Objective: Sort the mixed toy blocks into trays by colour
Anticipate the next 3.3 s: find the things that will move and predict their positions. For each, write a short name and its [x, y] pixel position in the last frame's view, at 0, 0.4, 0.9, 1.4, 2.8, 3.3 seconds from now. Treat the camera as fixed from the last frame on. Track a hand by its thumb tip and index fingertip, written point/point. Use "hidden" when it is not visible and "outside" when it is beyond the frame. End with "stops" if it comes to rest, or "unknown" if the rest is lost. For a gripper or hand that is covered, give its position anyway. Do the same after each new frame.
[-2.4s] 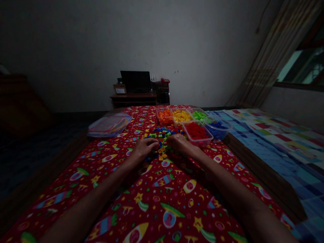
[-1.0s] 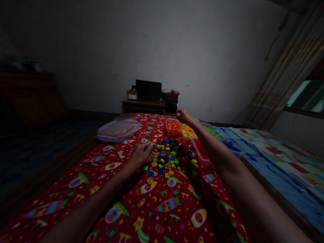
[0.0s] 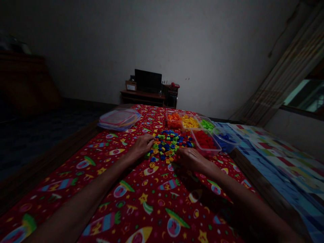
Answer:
small orange block: hidden hidden hidden hidden [168, 137] [173, 111]
left hand: [154, 141]/[156, 143] [150, 140]/[155, 137] [157, 144]/[157, 145] [159, 141]/[157, 139] [166, 139]/[166, 140] [175, 110]/[173, 107]
right hand: [182, 158]/[179, 158] [173, 141]/[173, 144] [166, 142]/[165, 142] [161, 145]/[159, 145] [171, 138]/[166, 139] [170, 138]/[165, 137]

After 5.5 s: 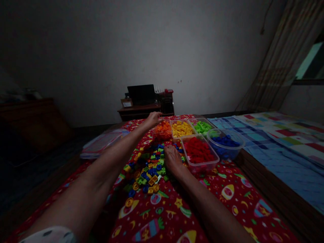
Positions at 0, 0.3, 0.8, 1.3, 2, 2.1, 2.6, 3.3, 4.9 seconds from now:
small orange block: hidden hidden hidden [153, 160] [149, 140] [152, 131] hidden hidden hidden
left hand: [164, 118]/[163, 117] [152, 137]/[154, 136] [146, 162]/[151, 162] [152, 160]/[151, 160] [149, 144]/[146, 147] [151, 133]/[147, 138] [152, 127]/[152, 125] [129, 179]/[130, 170] [141, 144]/[143, 146]

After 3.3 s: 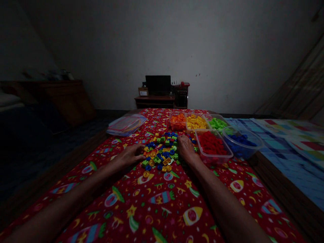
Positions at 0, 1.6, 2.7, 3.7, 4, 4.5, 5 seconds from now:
left hand: [145, 157]/[146, 150] [158, 129]/[158, 132] [158, 144]/[162, 138] [154, 147]/[161, 146] [155, 147]/[161, 147] [154, 146]/[161, 145] [154, 145]/[160, 142]
right hand: [181, 144]/[178, 140] [181, 143]/[177, 140] [174, 145]/[170, 143] [184, 136]/[181, 135] [207, 127]/[205, 126] [182, 136]/[176, 133] [173, 145]/[167, 143]

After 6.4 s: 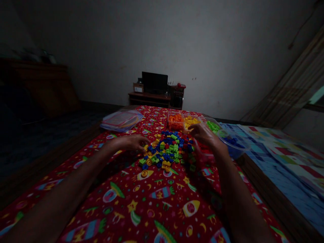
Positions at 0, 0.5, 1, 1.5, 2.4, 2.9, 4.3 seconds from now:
left hand: [144, 151]/[150, 146] [153, 146]/[157, 142] [161, 149]/[165, 146] [167, 140]/[165, 133] [167, 151]/[169, 150] [168, 152]/[168, 149] [187, 175]/[195, 171]
right hand: [193, 135]/[188, 132] [176, 148]/[169, 144] [172, 145]/[169, 140] [164, 145]/[159, 140] [177, 142]/[171, 138] [173, 145]/[168, 143] [214, 114]/[214, 114]

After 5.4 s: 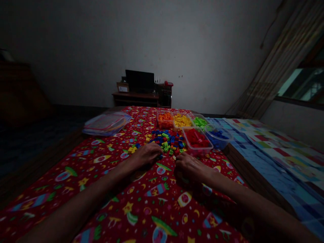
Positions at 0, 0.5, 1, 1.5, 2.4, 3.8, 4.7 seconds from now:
bunch of green blocks: hidden hidden hidden [165, 145] [162, 145] [165, 145] [195, 120]
left hand: [160, 153]/[164, 155] [156, 147]/[161, 146] [151, 148]/[160, 144] [151, 149]/[159, 147] stops

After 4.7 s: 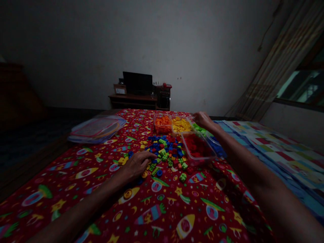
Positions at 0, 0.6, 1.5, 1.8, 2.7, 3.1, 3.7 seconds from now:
bunch of green blocks: hidden hidden [162, 149] [163, 151] [176, 138] [205, 123] hidden
right hand: [194, 121]/[193, 122] [179, 144]/[178, 146] [166, 157]/[161, 153] [168, 156]/[162, 153] [178, 144]/[176, 140] [205, 119]/[205, 120] [187, 128]/[181, 128]

